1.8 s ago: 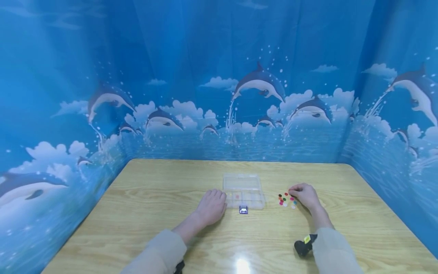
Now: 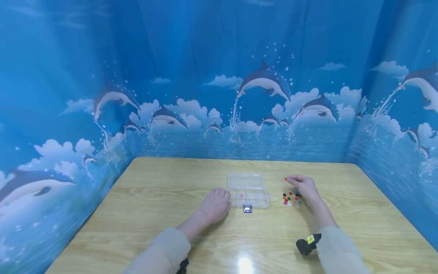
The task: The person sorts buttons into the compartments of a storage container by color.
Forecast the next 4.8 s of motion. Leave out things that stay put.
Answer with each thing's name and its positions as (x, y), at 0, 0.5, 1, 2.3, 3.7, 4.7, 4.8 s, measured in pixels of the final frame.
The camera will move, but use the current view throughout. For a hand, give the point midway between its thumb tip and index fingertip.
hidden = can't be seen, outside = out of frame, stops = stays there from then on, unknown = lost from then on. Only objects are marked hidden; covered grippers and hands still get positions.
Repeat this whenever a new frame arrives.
orange button: (285, 179) (277, 177) (268, 177) (248, 180) (244, 193) stops
right hand: (286, 178) (278, 177) (269, 177) (249, 180) (243, 183) (265, 177) (267, 177)

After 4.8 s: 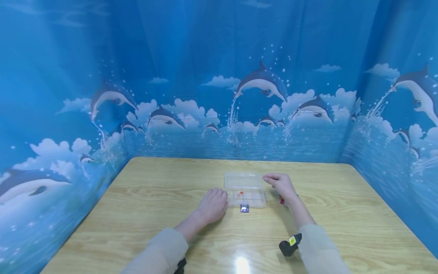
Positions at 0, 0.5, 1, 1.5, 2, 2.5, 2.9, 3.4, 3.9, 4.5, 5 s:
orange button: (280, 198) (280, 198) (280, 198) (280, 198) (280, 198) (280, 197) (280, 198) (280, 198) (281, 196) (276, 190) (268, 187)
right hand: (264, 177) (276, 178) (284, 181) (284, 190) (283, 195) (281, 198) (281, 198) (282, 198) (283, 194) (277, 190) (269, 187)

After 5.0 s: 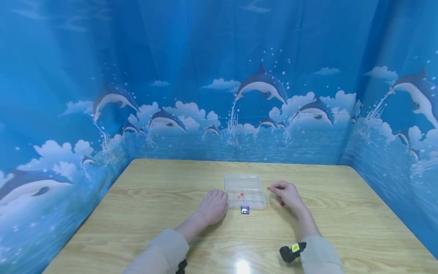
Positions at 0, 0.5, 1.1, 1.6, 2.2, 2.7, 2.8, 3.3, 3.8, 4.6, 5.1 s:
orange button: (268, 188) (261, 186) (253, 186) (246, 186) (241, 187) (241, 194) stops
right hand: (270, 188) (262, 186) (255, 186) (247, 187) (242, 188) (243, 188) (243, 187) (249, 183) (261, 180) (283, 180) (288, 184)

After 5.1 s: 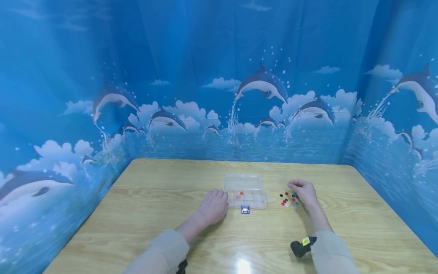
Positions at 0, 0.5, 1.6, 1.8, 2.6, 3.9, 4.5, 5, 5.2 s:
red button: (287, 193) (287, 193) (287, 194) (287, 194) (288, 194) (278, 183) (269, 181) (263, 182) (260, 183)
right hand: (289, 183) (289, 189) (287, 193) (287, 194) (288, 192) (279, 182) (270, 182) (263, 182) (261, 184)

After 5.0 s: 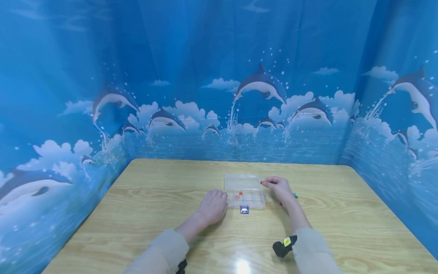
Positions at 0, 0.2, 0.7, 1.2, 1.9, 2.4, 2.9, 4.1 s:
red button: (261, 183) (259, 183) (254, 185) (252, 187) (250, 197) stops
right hand: (262, 182) (260, 184) (255, 186) (253, 187) (254, 186) (266, 184) (281, 183) (282, 200)

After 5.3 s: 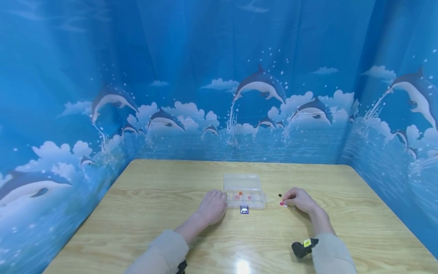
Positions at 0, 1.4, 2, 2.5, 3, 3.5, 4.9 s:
red button: (283, 201) (279, 194) (269, 190) (260, 188) (254, 189) (251, 189) (248, 195)
right hand: (283, 203) (278, 194) (270, 191) (261, 189) (254, 189) (252, 189) (270, 184)

